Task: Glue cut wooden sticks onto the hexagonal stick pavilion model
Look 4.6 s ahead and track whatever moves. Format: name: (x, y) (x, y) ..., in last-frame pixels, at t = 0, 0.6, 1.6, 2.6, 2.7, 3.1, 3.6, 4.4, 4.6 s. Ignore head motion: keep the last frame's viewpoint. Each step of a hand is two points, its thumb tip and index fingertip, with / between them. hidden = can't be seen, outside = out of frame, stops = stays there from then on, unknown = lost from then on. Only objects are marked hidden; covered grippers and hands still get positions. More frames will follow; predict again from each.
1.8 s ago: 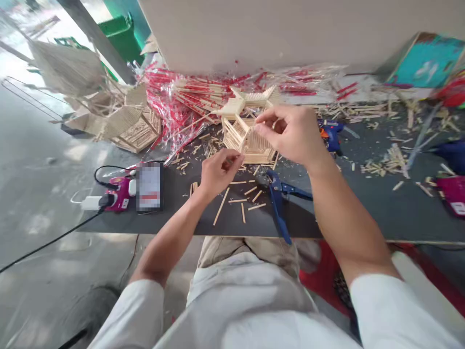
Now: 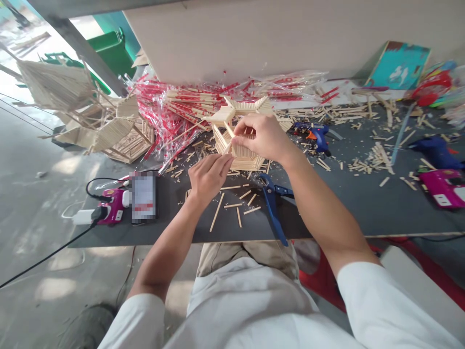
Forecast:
left hand: (230, 162)/(232, 157) (231, 161)/(231, 158) (230, 162)/(233, 157) (230, 163)/(231, 159) (229, 165)/(231, 162) (227, 165)/(228, 162) (229, 167)/(230, 166) (231, 166)/(231, 157) (230, 165)/(236, 153)
right hand: (233, 141)/(236, 138) (231, 142)/(236, 138) (234, 141)/(235, 139) (239, 154)/(235, 150) (238, 159)/(237, 153) (232, 159)/(232, 151) (234, 158)/(235, 160) (314, 123)/(315, 125) (306, 132)/(305, 129)

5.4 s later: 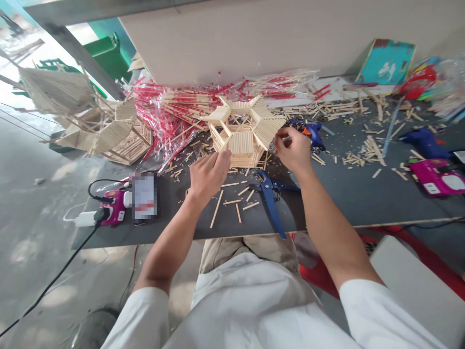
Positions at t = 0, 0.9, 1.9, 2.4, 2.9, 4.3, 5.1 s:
left hand: (227, 159)/(229, 157) (227, 159)/(228, 152) (228, 158)/(228, 154) (228, 159)/(228, 153) (228, 159)/(228, 152) (229, 162)/(234, 140) (236, 168)/(239, 146)
right hand: (275, 138)/(274, 136) (240, 154)/(229, 140) (242, 152)/(228, 142) (241, 152)/(230, 141) (237, 156)/(231, 143) (257, 147)/(256, 131) (260, 145)/(258, 129)

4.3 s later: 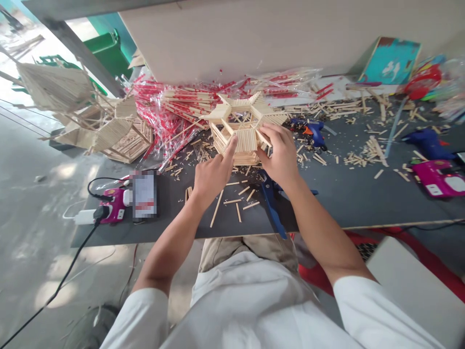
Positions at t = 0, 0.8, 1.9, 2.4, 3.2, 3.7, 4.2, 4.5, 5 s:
blue-handled cutting pliers: (270, 194) (270, 194) (276, 194) (301, 194) (333, 167) stops
long thin wooden stick: (217, 208) (217, 208) (217, 208) (217, 208) (218, 213) (222, 197) (220, 199) (229, 192) (250, 170)
left hand: (230, 161)/(235, 139) (237, 167)/(240, 145) (238, 179)/(235, 179) (236, 178)/(239, 176) (218, 197)/(210, 199) (221, 199)/(216, 201) (219, 205)/(213, 210) (228, 192)/(225, 197) (252, 169)/(254, 175)
right hand: (259, 146)/(258, 130) (262, 144)/(260, 128) (269, 203)/(275, 179) (296, 197)/(296, 179) (272, 169)/(267, 164) (266, 178)/(263, 172) (265, 173)/(262, 165) (265, 151)/(266, 146) (246, 131)/(237, 129)

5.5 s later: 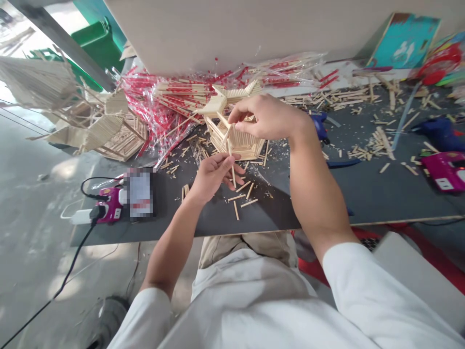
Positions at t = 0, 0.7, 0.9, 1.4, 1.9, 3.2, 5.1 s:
long thin wooden stick: (232, 163) (231, 161) (230, 161) (231, 163) (231, 161) (231, 151) (244, 183)
left hand: (238, 157)/(240, 158) (238, 152)/(237, 155) (236, 151)/(236, 154) (238, 152)/(235, 157) (238, 151)/(237, 156) (234, 152)/(235, 161) (238, 187)/(235, 187)
right hand: (235, 129)/(225, 127) (234, 131)/(222, 131) (234, 133)/(222, 131) (232, 134)/(221, 132) (227, 135)/(220, 134) (226, 134)/(225, 135) unknown

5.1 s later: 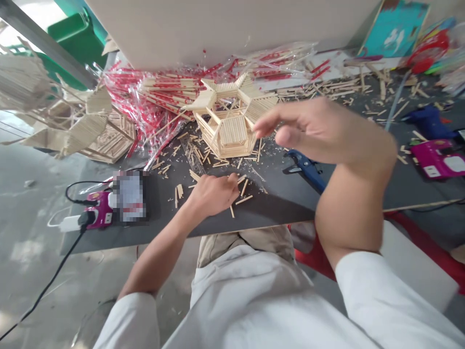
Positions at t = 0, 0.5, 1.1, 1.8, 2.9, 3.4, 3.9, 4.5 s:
blue-handled cutting pliers: (309, 170) (309, 170) (309, 170) (309, 170) (309, 169) (282, 179) (251, 178) (247, 180)
long thin wooden stick: (238, 180) (238, 169) (239, 166) (239, 166) (234, 170) (235, 165) (232, 169) (231, 170)
left hand: (232, 184)/(229, 185) (237, 176)/(234, 177) (236, 172)/(235, 174) (235, 174)/(235, 177) (229, 174)/(231, 175) (230, 171)/(233, 176) (231, 175)/(231, 183) (230, 176)/(232, 182)

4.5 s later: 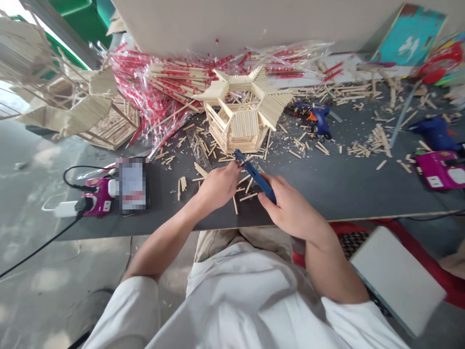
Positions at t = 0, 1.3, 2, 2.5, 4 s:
right hand: (260, 192)/(255, 175) (261, 195)/(257, 175) (262, 195)/(258, 174) (255, 184)/(261, 192) (257, 185)/(262, 191)

